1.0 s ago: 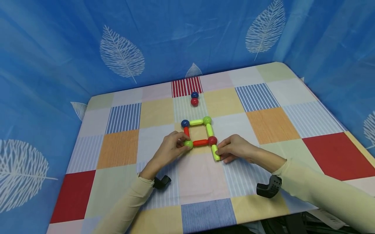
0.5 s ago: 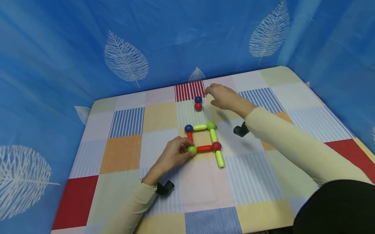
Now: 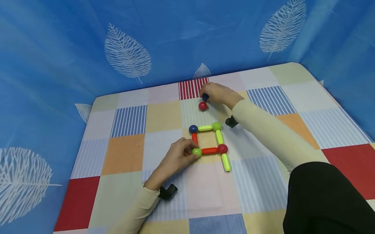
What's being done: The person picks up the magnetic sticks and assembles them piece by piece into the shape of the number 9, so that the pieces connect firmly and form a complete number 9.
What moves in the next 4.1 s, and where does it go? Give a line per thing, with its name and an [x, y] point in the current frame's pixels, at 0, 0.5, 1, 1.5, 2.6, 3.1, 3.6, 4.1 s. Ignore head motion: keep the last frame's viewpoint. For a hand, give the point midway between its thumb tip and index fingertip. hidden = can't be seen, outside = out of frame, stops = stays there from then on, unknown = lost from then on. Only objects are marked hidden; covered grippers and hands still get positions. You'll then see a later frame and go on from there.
blue magnetic ball: [205, 97] [259, 111] [262, 165] [234, 178] [229, 177] [230, 177] [231, 177] hidden
lime green magnetic stick: hidden hidden hidden hidden [160, 172] [195, 173] [212, 175] [212, 176]
left hand: [201, 154] [200, 153] [200, 153] [200, 153] [167, 174] [200, 179] [218, 180] unknown
right hand: [208, 99] [257, 113] [261, 166] [233, 181] [228, 180] stops

